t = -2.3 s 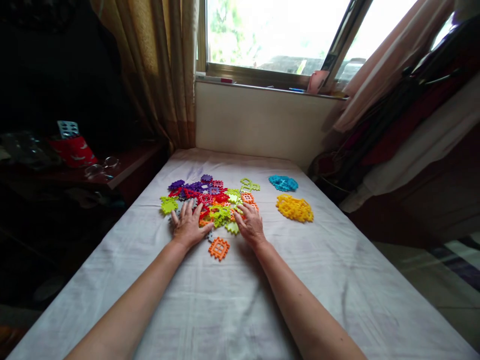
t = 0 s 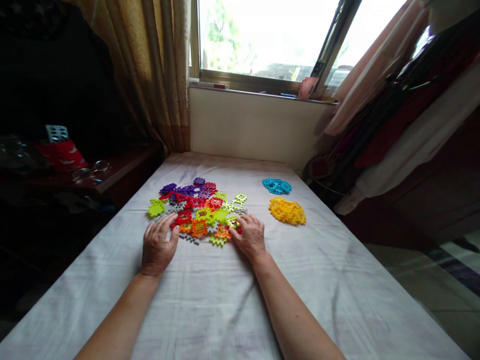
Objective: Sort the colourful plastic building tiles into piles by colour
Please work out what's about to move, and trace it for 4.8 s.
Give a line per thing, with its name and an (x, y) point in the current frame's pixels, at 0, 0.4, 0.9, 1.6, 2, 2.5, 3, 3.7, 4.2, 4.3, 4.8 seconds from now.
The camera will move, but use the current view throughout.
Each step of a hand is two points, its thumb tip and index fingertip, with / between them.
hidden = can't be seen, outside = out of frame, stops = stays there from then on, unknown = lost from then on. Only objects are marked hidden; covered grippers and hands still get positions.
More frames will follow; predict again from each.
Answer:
pile of yellow tiles: (287, 211) (287, 211) (287, 211) (287, 211) (287, 211) (287, 211) (287, 211) (277, 207) (266, 202) (261, 199) (244, 185)
lime green window tile: (233, 220) (238, 220) (267, 232) (269, 234) (269, 234) hidden hidden hidden hidden hidden hidden
solid lime green tile: (217, 240) (217, 240) (217, 240) (217, 240) (202, 245) (266, 229) (264, 233) stops
left hand: (176, 227)/(178, 217) (176, 218)/(175, 212) (136, 216)/(140, 214) (149, 215)/(150, 214) (150, 216)/(151, 214) (151, 216)/(152, 214) (152, 216)/(152, 214) (155, 215)/(154, 214) stops
right hand: (231, 228)/(234, 222) (244, 217)/(241, 220) (275, 221)/(272, 223) (228, 232)/(227, 230) (202, 251)/(203, 250) (270, 218)/(267, 219) (269, 221)/(268, 220) (273, 210)/(279, 201) (262, 204)/(266, 196) (258, 202)/(262, 194) (241, 187)/(245, 182)

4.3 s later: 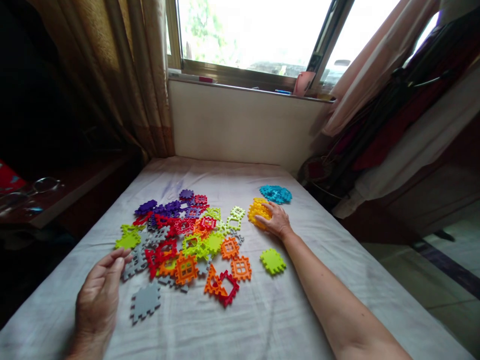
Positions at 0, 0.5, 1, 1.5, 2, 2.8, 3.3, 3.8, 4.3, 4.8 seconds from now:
pile of yellow tiles: (261, 212) (240, 195) (239, 191) stops
solid lime green tile: (273, 262) (273, 262) (273, 262) (273, 262) (273, 262) (263, 251) (265, 231) stops
solid lime green tile: (214, 243) (214, 243) (214, 243) (214, 243) (214, 243) (214, 243) (214, 243) (217, 242) (238, 237) (244, 269)
left hand: (123, 256)/(124, 252) (124, 257)/(125, 253) (125, 257)/(123, 254) (126, 256)/(125, 252) (132, 257)/(132, 250) (158, 266)/(159, 254) (163, 268)/(164, 255) (186, 285)/(189, 264) (181, 287)/(185, 266) (181, 287)/(185, 273)
right hand: (258, 215)/(261, 205) (237, 197)/(241, 191) (245, 188)/(244, 184) (249, 202)/(244, 203) (222, 217)/(219, 211) (264, 261)/(263, 244) (263, 232)/(262, 225) (221, 250)/(217, 246) (247, 230)/(241, 230) (242, 253)/(242, 254)

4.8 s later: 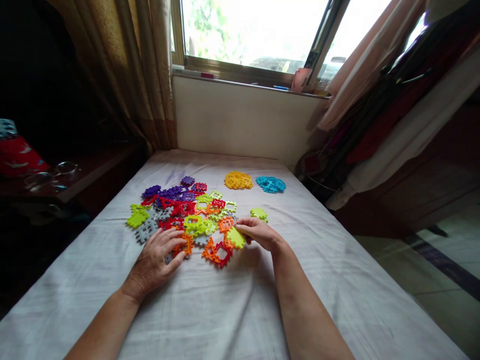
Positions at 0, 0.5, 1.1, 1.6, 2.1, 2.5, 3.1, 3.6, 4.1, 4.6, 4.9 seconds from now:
solid lime green tile: (235, 238) (270, 220) (270, 222) (270, 222) (270, 222) (270, 222) (270, 222) hidden hidden hidden hidden
lime green frame tile: hidden (205, 225) (199, 227) (229, 209) (269, 215) (268, 216) (268, 216) hidden hidden hidden hidden
lime green frame tile: hidden hidden hidden (203, 226) (203, 226) (201, 227) (206, 227) (267, 210) (267, 215) stops
lime green window tile: hidden hidden hidden hidden hidden hidden hidden (206, 227) (206, 227) (194, 235) (190, 238)
left hand: (182, 253)/(186, 244) (181, 249)/(180, 254) (180, 248)/(178, 253) (179, 249)/(180, 245) (174, 246)/(177, 241) (157, 239)/(158, 237) (187, 254)/(189, 250) (186, 253)/(188, 250) (183, 251)/(180, 256) (173, 247)/(173, 242) (171, 247)/(174, 239)
right hand: (235, 227)/(235, 229) (278, 212)/(276, 211) (202, 237)/(201, 237) (240, 209)/(237, 210) (273, 211)/(272, 209) (205, 235)/(204, 229) (214, 235)/(213, 235) (268, 212)/(270, 212) (217, 226)/(216, 224) (199, 245)/(198, 237) (194, 245)/(193, 245)

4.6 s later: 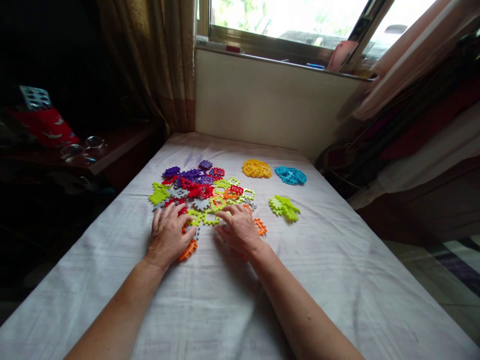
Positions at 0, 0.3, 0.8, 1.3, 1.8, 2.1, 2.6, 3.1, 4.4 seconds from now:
lime green window tile: (213, 217) (210, 219) (281, 201) (281, 203) hidden hidden hidden hidden hidden
lime green window tile: (197, 217) (197, 217) (199, 216) (209, 223) (254, 196) (291, 205) (294, 206) hidden hidden
lime green tile: hidden hidden (226, 211) (226, 211) (226, 211) (226, 211) (226, 211) (224, 212) (296, 210)
left hand: (192, 226)/(192, 221) (190, 226)/(192, 219) (195, 227)/(194, 221) (199, 232)/(206, 222) (199, 227)/(201, 212) (192, 219)/(196, 208) (188, 214)/(190, 206) (191, 215)/(194, 206) (156, 205)/(154, 195)
right hand: (217, 227)/(216, 219) (212, 226)/(211, 226) (280, 203)/(280, 203) (212, 230)/(211, 223) (255, 204)/(260, 198) (296, 204)/(299, 206) (252, 202)/(251, 202) (224, 219)/(223, 222) (308, 201)/(305, 200)

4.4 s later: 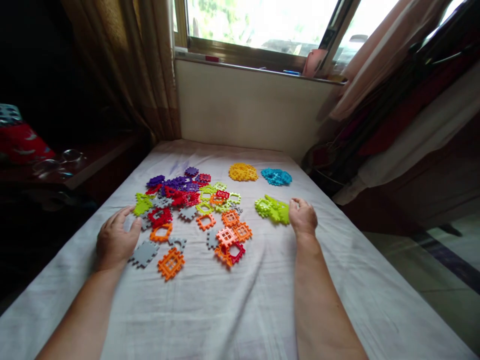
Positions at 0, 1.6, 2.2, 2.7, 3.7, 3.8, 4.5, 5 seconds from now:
solid lime green tile: (143, 205) (269, 217) stops
lime green tile: hidden (142, 198) (141, 200) (186, 201) (280, 205) (275, 203) hidden hidden
red frame tile: (235, 253) (235, 253) (235, 253) (235, 253) (223, 244) (211, 240) (195, 236) (195, 236)
orange lattice tile: (226, 237) (226, 237) (226, 237) (226, 237) hidden hidden (183, 228) (183, 229)
left hand: (137, 217)/(136, 206) (144, 204)/(144, 197) (145, 205)/(135, 202) unknown
right hand: (292, 201)/(290, 201) (271, 210)/(268, 204) (272, 200)/(270, 199) (257, 202)/(254, 200) (277, 203)/(275, 202) (269, 201)/(267, 199) (220, 210)/(220, 208) (218, 216)/(216, 214)

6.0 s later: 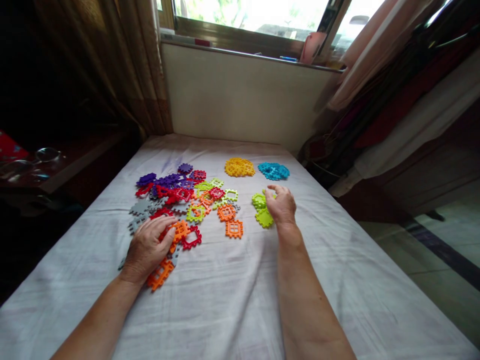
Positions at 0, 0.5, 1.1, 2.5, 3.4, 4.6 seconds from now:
lime green frame tile: (196, 213) (198, 211) (273, 199) hidden hidden hidden
lime green window tile: (220, 204) (220, 204) (220, 204) (216, 204) (269, 197) hidden
orange window tile: (234, 229) (234, 229) (234, 229) (226, 246) stops
right hand: (266, 191)/(265, 188) (200, 220)/(198, 217) (275, 200)/(274, 199) (223, 209)/(218, 203) (273, 199)/(274, 198) (231, 198)/(231, 194)

